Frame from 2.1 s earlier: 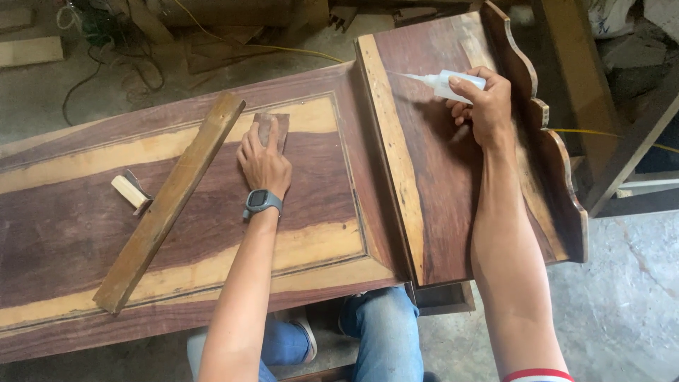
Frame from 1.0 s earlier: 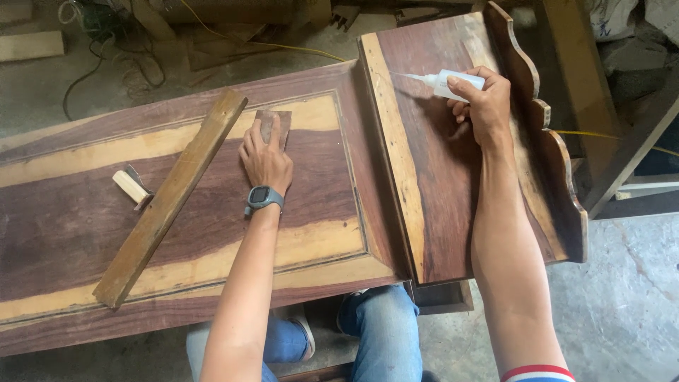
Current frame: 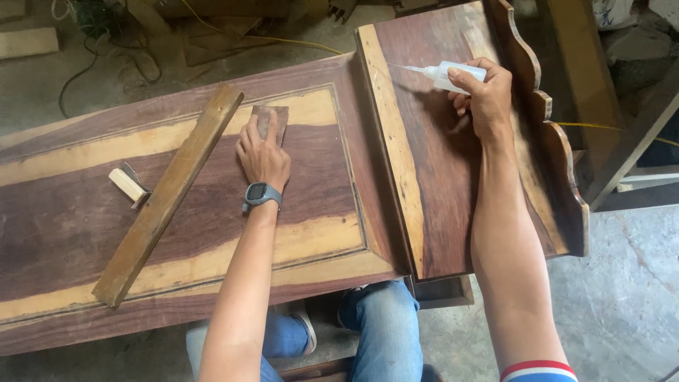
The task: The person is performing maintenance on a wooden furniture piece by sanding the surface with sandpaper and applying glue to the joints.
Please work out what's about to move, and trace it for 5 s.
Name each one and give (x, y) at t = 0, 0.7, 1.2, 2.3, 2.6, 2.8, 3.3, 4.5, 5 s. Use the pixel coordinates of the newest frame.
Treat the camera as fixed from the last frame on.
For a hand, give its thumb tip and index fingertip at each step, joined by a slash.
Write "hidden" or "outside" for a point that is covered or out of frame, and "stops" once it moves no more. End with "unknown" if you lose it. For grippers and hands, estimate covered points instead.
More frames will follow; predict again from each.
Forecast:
white plastic glue bottle: (456, 76) (455, 76) (466, 70) (473, 61) (480, 56) (483, 51) stops
brown sandpaper piece: (269, 124) (269, 124) (308, 111) (353, 57) (354, 61) (357, 86) (353, 61) (351, 65) (350, 52)
left hand: (270, 149)/(273, 112) (269, 147)/(273, 113) (301, 145)/(320, 92) (361, 69)/(368, 52) (363, 79)/(376, 56) (362, 89)/(378, 62) (362, 83)/(376, 50) (361, 84)/(377, 55) (360, 66)/(357, 51)
right hand: (448, 70)/(457, 74) (447, 71)/(455, 75) (458, 62)/(467, 69) (477, 52)/(475, 57) (483, 51)/(480, 58) (488, 46)/(484, 57) (492, 49)/(488, 56) (497, 47)/(488, 59) (499, 46)/(490, 60)

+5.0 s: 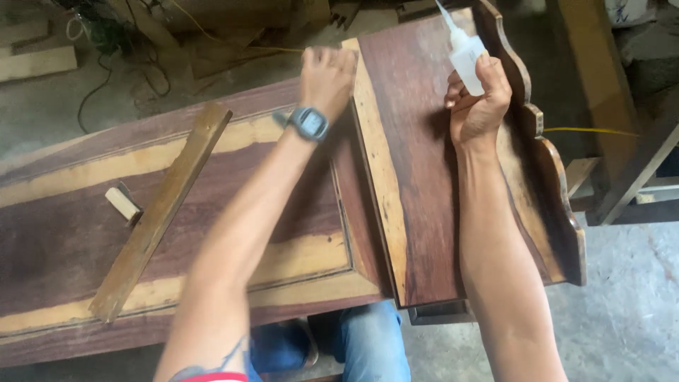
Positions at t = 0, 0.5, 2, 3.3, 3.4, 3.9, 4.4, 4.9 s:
white plastic glue bottle: (469, 62) (470, 61) (470, 61) (458, 78) (460, 80) (465, 86) (470, 125) (463, 125)
brown sandpaper piece: (334, 66) (344, 101) (352, 106) (287, 146) stops
left hand: (345, 80)/(342, 64) (351, 108)/(363, 77) (352, 113)/(373, 83) (282, 174)/(293, 132) (283, 173)/(294, 131) stops
right hand: (481, 59)/(474, 73) (485, 58)/(477, 68) (487, 54)/(477, 68) (464, 68)/(468, 75) (459, 69)/(465, 74) (471, 78)/(476, 87) (467, 111)/(470, 115) (456, 113)/(462, 114)

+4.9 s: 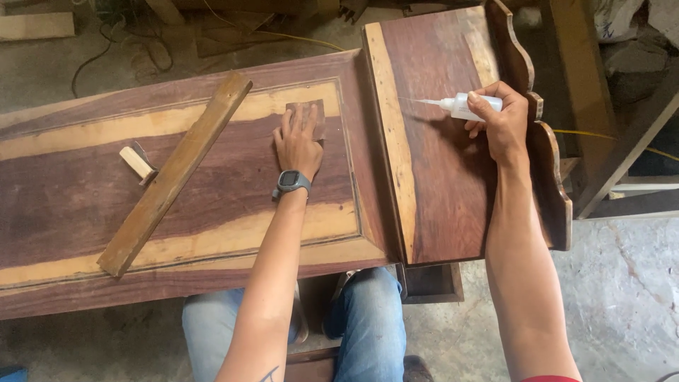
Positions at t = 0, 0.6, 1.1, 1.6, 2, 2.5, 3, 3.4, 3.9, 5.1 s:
white plastic glue bottle: (472, 106) (470, 107) (470, 106) (471, 105) (471, 105) (471, 104) (482, 92) (480, 89) (490, 78) (488, 78)
brown sandpaper piece: (306, 120) (305, 121) (306, 119) (306, 120) (305, 120) (305, 119) (376, 137) (375, 127) (373, 102) (367, 94)
left hand: (301, 142)/(314, 108) (302, 141)/(315, 108) (302, 139)/(315, 108) (303, 141)/(315, 108) (302, 141)/(315, 109) (302, 140)/(315, 107) (366, 156)/(394, 126) (381, 133)/(394, 110) (379, 118)/(389, 89) (376, 105)/(376, 96)
right hand: (467, 94)/(471, 97) (467, 94)/(470, 97) (466, 93)/(470, 96) (466, 93)/(470, 96) (466, 92)/(470, 96) (468, 92)/(471, 95) (485, 79)/(484, 82) (487, 75)/(484, 80) (497, 76)/(495, 80) (497, 74)/(493, 80)

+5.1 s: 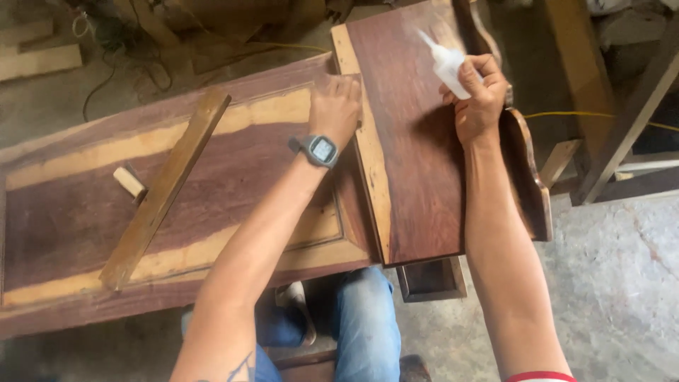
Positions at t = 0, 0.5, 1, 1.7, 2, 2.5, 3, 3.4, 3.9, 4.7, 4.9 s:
white plastic glue bottle: (453, 70) (454, 73) (453, 72) (460, 71) (451, 88) (442, 95) stops
brown sandpaper piece: (341, 95) (344, 116) (343, 128) (346, 94) (314, 185) (273, 159) stops
left hand: (351, 105)/(350, 96) (357, 127)/(356, 86) (347, 137)/(359, 108) (351, 104)/(353, 88) (326, 179)/(340, 170) (261, 187)/(272, 145) stops
right hand: (461, 65)/(460, 71) (465, 62)/(464, 69) (465, 63)/(462, 71) (472, 61)/(468, 67) (447, 79)/(453, 80) (432, 87)/(440, 87) stops

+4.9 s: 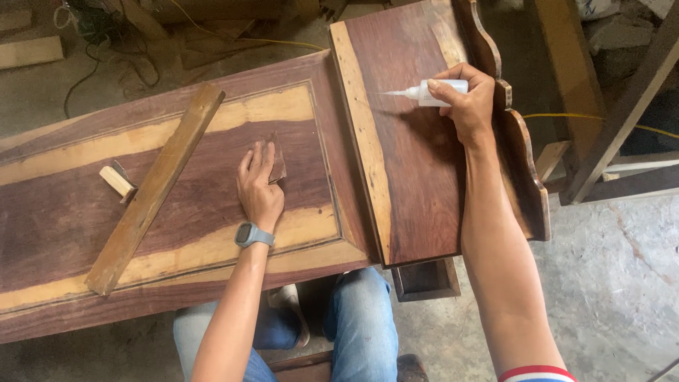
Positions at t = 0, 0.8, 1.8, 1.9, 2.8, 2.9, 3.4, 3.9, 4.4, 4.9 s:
white plastic glue bottle: (439, 92) (452, 83) (453, 82) (452, 86) (456, 79) (456, 78) (455, 77) (454, 82) (454, 80) (464, 92)
brown sandpaper piece: (272, 158) (350, 113) (342, 113) (338, 94) (345, 100) (352, 148) (340, 127) (343, 129) (349, 126) (350, 218)
left hand: (261, 188)/(271, 144) (342, 136)/(366, 101) (338, 118)/(356, 96) (336, 103)/(349, 79) (361, 127)/(355, 85) (345, 147)/(369, 121) (338, 138)/(356, 110) (342, 132)/(357, 110) (353, 134)/(363, 110) (339, 243)/(370, 213)
right hand: (428, 83)/(435, 83) (448, 69)/(454, 75) (450, 70)/(453, 74) (449, 74)/(458, 74) (457, 66)/(461, 72) (458, 67)/(459, 72) (456, 69)/(458, 73) (457, 69)/(458, 74) (459, 67)/(461, 72) (470, 82)/(468, 83)

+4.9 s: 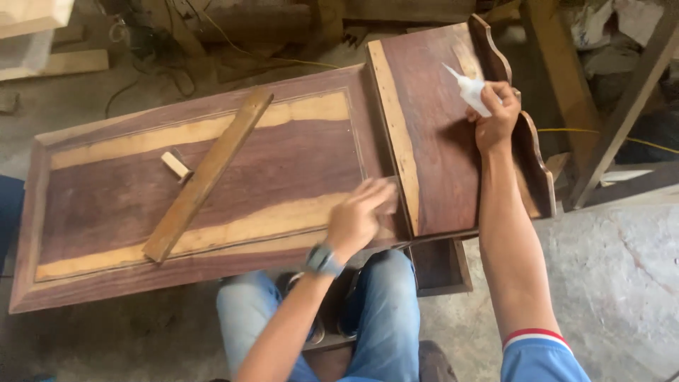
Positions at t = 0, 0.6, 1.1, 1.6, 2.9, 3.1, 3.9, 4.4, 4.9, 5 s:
white plastic glue bottle: (476, 95) (491, 179) (489, 190) (480, 183) (476, 146) (470, 147) (466, 146) stops
brown sandpaper piece: (380, 196) (94, 283) (95, 281) (88, 273) (300, 167) stops
left hand: (369, 218)/(398, 191) (103, 288)/(89, 281) (103, 285)/(100, 281) (96, 282)/(82, 274) (302, 179)/(298, 159) (302, 182)/(303, 177) (298, 181)/(298, 177) stops
right hand: (482, 87)/(480, 89) (501, 175)/(492, 171) (491, 193)/(499, 185) (481, 187)/(489, 184) (478, 139)/(479, 138) (468, 139)/(472, 137) (459, 136)/(464, 135) stops

